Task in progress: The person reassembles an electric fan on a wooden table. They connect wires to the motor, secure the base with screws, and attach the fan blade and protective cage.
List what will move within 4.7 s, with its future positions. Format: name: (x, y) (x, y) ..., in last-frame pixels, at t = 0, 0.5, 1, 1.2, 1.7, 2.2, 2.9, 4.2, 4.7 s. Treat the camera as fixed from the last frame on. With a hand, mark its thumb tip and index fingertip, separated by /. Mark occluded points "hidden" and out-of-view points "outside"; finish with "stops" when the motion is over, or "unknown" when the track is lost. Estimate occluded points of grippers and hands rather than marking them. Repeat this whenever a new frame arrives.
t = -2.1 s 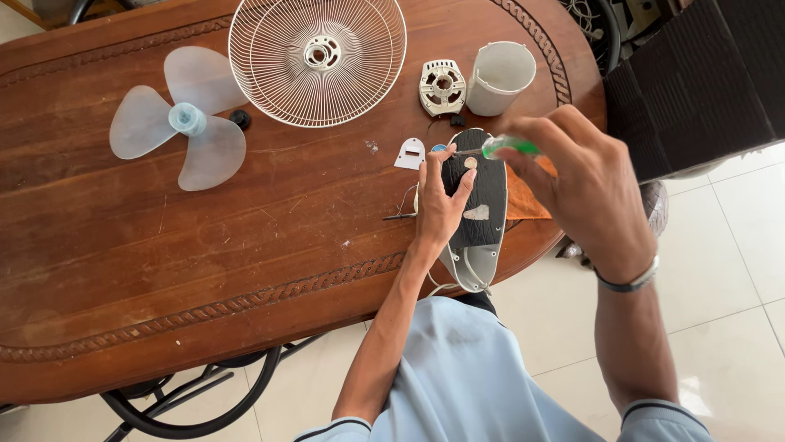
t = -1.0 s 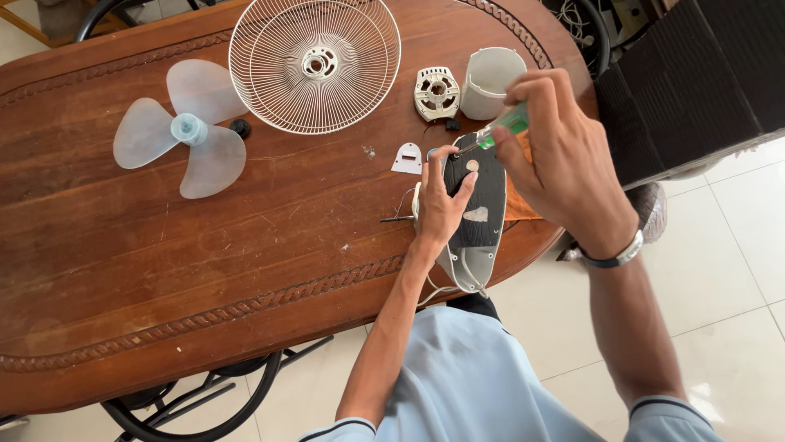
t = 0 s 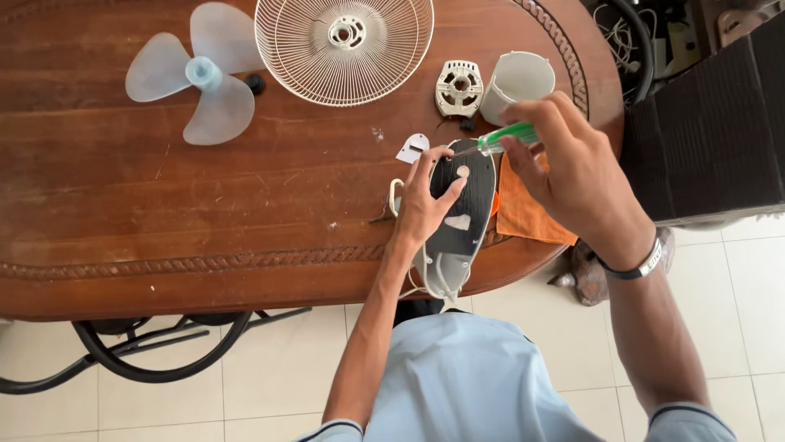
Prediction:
green-handled screwdriver: (493, 144) (487, 141) (486, 142) (486, 140) (483, 146) (479, 151) (472, 140) (480, 149) (489, 141)
white fan body with black base plate: (459, 217) (457, 216) (456, 216) (456, 216) (454, 219) (455, 222) (446, 216) (453, 216) (442, 216)
left hand: (464, 184)/(450, 157) (461, 177)/(444, 149) (460, 176)/(444, 149) (460, 177)/(444, 149) (459, 178)/(444, 150) (460, 180)/(445, 153) (449, 177)/(434, 150) (462, 174)/(445, 147) (445, 175)/(428, 150)
right hand: (507, 145)/(518, 120) (491, 148)/(505, 119) (485, 140)/(512, 119) (502, 141)/(526, 106) (489, 149)/(501, 120) (484, 164)/(498, 131) (472, 147)/(513, 116) (485, 159)/(492, 131) (500, 152)/(536, 107)

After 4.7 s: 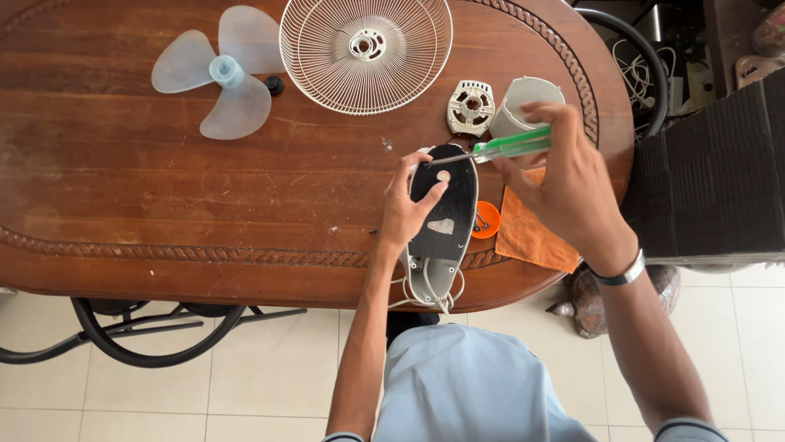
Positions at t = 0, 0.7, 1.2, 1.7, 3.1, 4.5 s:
green-handled screwdriver: (488, 151) (468, 147) (550, 209) (529, 218) stops
white fan body with black base plate: (440, 223) (445, 228) (451, 217) (448, 202) (445, 207) (457, 211)
small black rubber foot with screw: hidden hidden hidden (488, 195) (503, 219) (479, 226)
left hand: (446, 184)/(431, 158) (449, 190)/(435, 165) (448, 169)/(433, 158) (428, 149)/(429, 143) (433, 150)/(434, 144) (444, 158)/(447, 153)
right hand: (498, 162)/(535, 121) (459, 141)/(501, 131) (559, 225)/(572, 228) (524, 239)/(540, 235) (505, 238)/(514, 228) (481, 244)/(485, 239)

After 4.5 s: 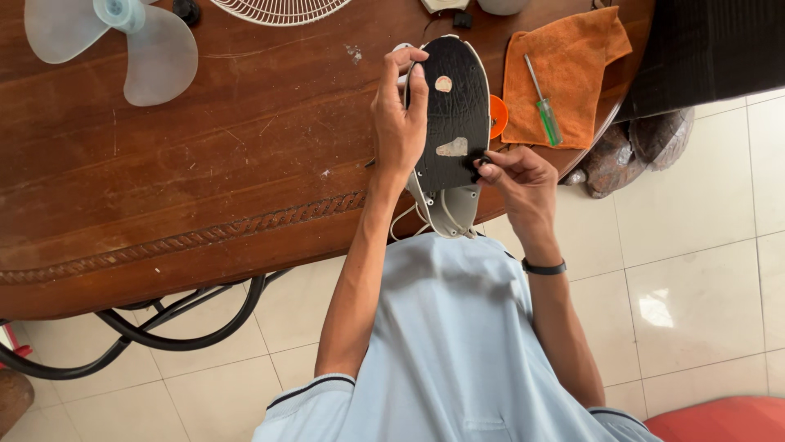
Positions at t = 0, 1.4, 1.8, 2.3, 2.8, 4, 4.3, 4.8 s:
white fan body with black base plate: (449, 139) (404, 164) (404, 163) (408, 145) (414, 153) (422, 167) stops
small black rubber foot with screw: (481, 163) (374, 97) (373, 109) (412, 152) (404, 129) (414, 101) (417, 110) (413, 112)
left hand: (419, 71)/(422, 62) (395, 102)/(382, 68) (399, 99)/(384, 66) (398, 79)/(386, 50) (408, 91)/(393, 58) (420, 107)/(406, 73) (423, 116)/(416, 93) (423, 121)/(419, 109)
right hand: (484, 167)/(489, 160) (413, 109)/(411, 97) (406, 131)/(414, 118) (442, 166)/(445, 152) (427, 147)/(436, 132) (428, 114)/(441, 110) (433, 130)/(447, 117) (428, 131)/(443, 115)

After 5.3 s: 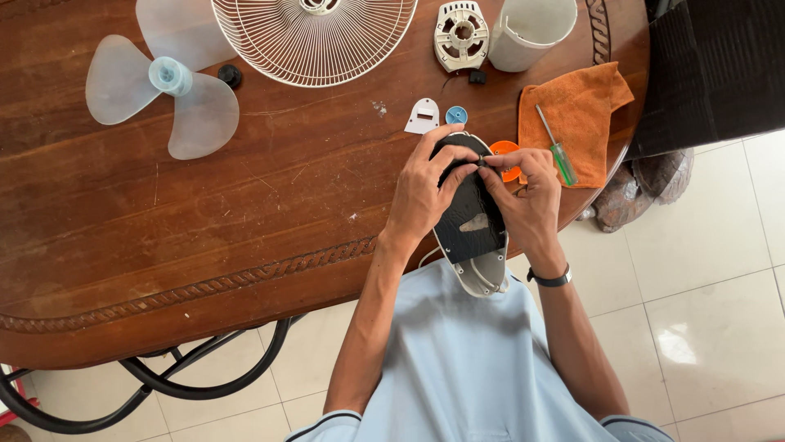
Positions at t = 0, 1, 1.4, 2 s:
white fan body with black base plate: (471, 215) (482, 217) (491, 216) (490, 207)
small black rubber foot with screw: (481, 162) (482, 152) (492, 151) (489, 141)
left hand: (475, 167)/(470, 154) (484, 165)/(486, 145) (491, 161)/(489, 143) (488, 152)/(483, 140)
right hand: (483, 173)/(491, 162) (493, 154)/(507, 155) (500, 152)/(511, 148) (558, 172)/(576, 163)

